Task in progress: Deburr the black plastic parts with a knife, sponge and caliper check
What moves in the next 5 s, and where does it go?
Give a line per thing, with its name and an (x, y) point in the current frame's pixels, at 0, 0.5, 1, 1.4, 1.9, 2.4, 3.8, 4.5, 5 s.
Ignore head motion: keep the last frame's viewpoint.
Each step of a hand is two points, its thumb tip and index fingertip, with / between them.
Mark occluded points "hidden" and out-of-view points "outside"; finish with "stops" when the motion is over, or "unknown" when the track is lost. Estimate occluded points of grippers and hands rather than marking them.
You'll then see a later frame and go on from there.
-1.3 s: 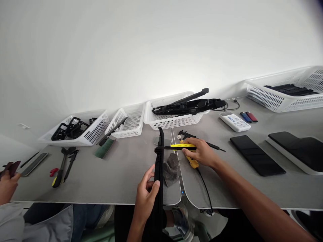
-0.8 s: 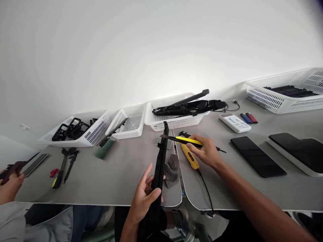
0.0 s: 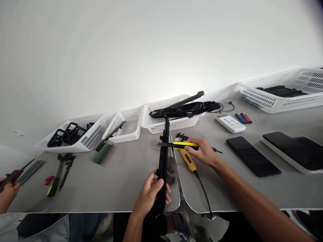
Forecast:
long black plastic part: (163, 165) (163, 159) (162, 157) (162, 158) (160, 157) (160, 151) (161, 147) (161, 145) (160, 144)
yellow and black utility knife: (181, 145) (183, 137) (183, 142) (184, 140) (181, 147) (181, 145) (178, 155) (180, 146) (180, 154)
left hand: (164, 178)/(164, 174) (164, 180)/(162, 167) (163, 179)/(163, 167) (163, 179)/(159, 166) (162, 178)/(161, 168) (161, 179)/(161, 166) (159, 178)/(158, 167) (161, 179)/(158, 164) (158, 177)/(158, 169)
right hand: (184, 146)/(185, 149) (186, 142)/(188, 145) (186, 144)/(189, 148) (186, 144)/(189, 148) (185, 148)/(187, 151) (185, 147)/(187, 150) (184, 155)/(187, 157) (184, 146)/(187, 151) (185, 154)/(187, 157)

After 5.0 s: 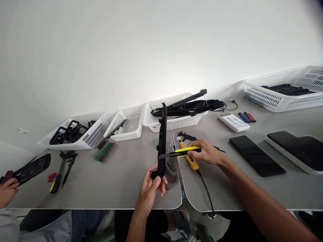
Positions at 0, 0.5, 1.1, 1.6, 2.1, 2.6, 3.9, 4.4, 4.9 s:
long black plastic part: (162, 142) (161, 140) (164, 141) (164, 140) (165, 140) (165, 140) (165, 152) (162, 151) (165, 150)
yellow and black utility knife: (182, 152) (181, 151) (183, 152) (182, 161) (182, 151) (189, 133) (176, 139) stops
white and grey sanding sponge: (156, 143) (156, 143) (156, 143) (156, 143) (156, 143) (156, 143) (156, 143) (171, 133) (178, 126)
left hand: (160, 175)/(160, 167) (159, 174)/(156, 169) (161, 175)/(159, 167) (161, 175)/(159, 166) (163, 176)/(159, 167) (163, 175)/(159, 167) (159, 173)/(157, 182) (161, 161)/(163, 153) (163, 130)/(167, 131)
right hand: (187, 152)/(189, 155) (187, 154)/(189, 156) (191, 155)/(192, 158) (192, 160)/(192, 163) (190, 154)/(192, 157) (195, 142)/(195, 136) (176, 146)/(176, 145) (173, 137)/(171, 130) (179, 127)/(183, 121)

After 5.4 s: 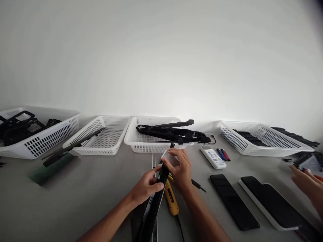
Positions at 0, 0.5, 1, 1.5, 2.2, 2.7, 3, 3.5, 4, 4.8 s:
long black plastic part: (156, 195) (148, 202) (148, 201) (150, 204) (150, 202) (153, 201) (153, 200) (154, 200) (152, 199) (145, 200)
white and grey sanding sponge: (166, 156) (163, 156) (163, 156) (162, 156) (157, 162) (150, 159) (155, 157) (153, 158) (152, 156) (159, 153)
left hand: (166, 184)/(166, 169) (156, 169)/(162, 169) (157, 169)/(164, 171) (156, 171)/(165, 167) (152, 163)/(160, 160) (152, 165)/(159, 164) (151, 162)/(159, 161) (152, 164)/(159, 163) (153, 164)/(160, 160) (152, 162)/(159, 165)
right hand: (165, 157)/(168, 155) (160, 159)/(162, 154) (164, 157)/(166, 154) (162, 159)/(164, 156) (158, 167)/(154, 159) (156, 163)/(152, 158) (161, 161)/(157, 156) (159, 161)/(155, 156) (156, 161)/(155, 155) (162, 158)/(163, 152)

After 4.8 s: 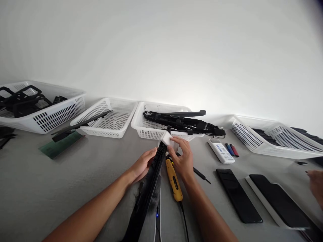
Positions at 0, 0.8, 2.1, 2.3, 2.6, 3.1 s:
long black plastic part: (150, 183) (145, 184) (144, 185) (144, 188) (143, 181) (144, 177)
white and grey sanding sponge: (168, 140) (166, 145) (161, 144) (152, 151) (160, 150) (153, 154)
left hand: (159, 148)/(166, 152) (159, 148)/(163, 153) (159, 150)/(159, 153) (158, 152)/(158, 152) (155, 145)/(157, 149) (150, 140)/(152, 148)
right hand: (170, 145)/(170, 140) (166, 151)/(164, 141) (162, 153)/(160, 143) (155, 159)/(152, 148) (163, 155)/(160, 146) (156, 161)/(151, 152)

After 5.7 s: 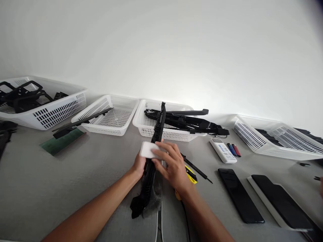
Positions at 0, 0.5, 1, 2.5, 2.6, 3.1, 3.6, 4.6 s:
long black plastic part: (151, 161) (148, 160) hidden (154, 194) (154, 194) (155, 194) (155, 193) (159, 182)
white and grey sanding sponge: (150, 151) (151, 151) (167, 146) (183, 148) (184, 149) (180, 148) (182, 147) (170, 150)
left hand: (152, 143)/(156, 148) (146, 139)/(154, 141) unknown
right hand: (157, 156)/(153, 149) (155, 157)/(152, 152) (162, 151)/(165, 140) (186, 136)/(185, 145) (185, 137)/(185, 146) (182, 138)/(181, 147) (180, 139)/(180, 149) (173, 143)/(175, 148)

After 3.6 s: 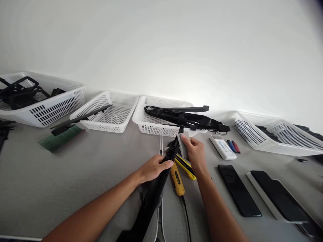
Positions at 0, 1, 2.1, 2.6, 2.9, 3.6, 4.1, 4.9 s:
long black plastic part: (155, 190) (160, 179) (157, 175) (156, 175) (158, 167) (163, 147) (162, 151) (161, 146)
white and grey sanding sponge: (183, 144) (171, 147) (165, 150) (159, 156) (163, 151) (168, 146) (167, 146) (164, 148)
left hand: (175, 161)/(162, 168) (172, 157)/(163, 163) (155, 145)/(159, 152) (154, 143)/(154, 152) unknown
right hand: (180, 136)/(180, 146) (173, 140)/(175, 146) (167, 143)/(170, 148) (163, 147)/(167, 152) (166, 144)/(168, 149) (172, 140)/(173, 145) (173, 139)/(174, 145) (169, 141)/(171, 146)

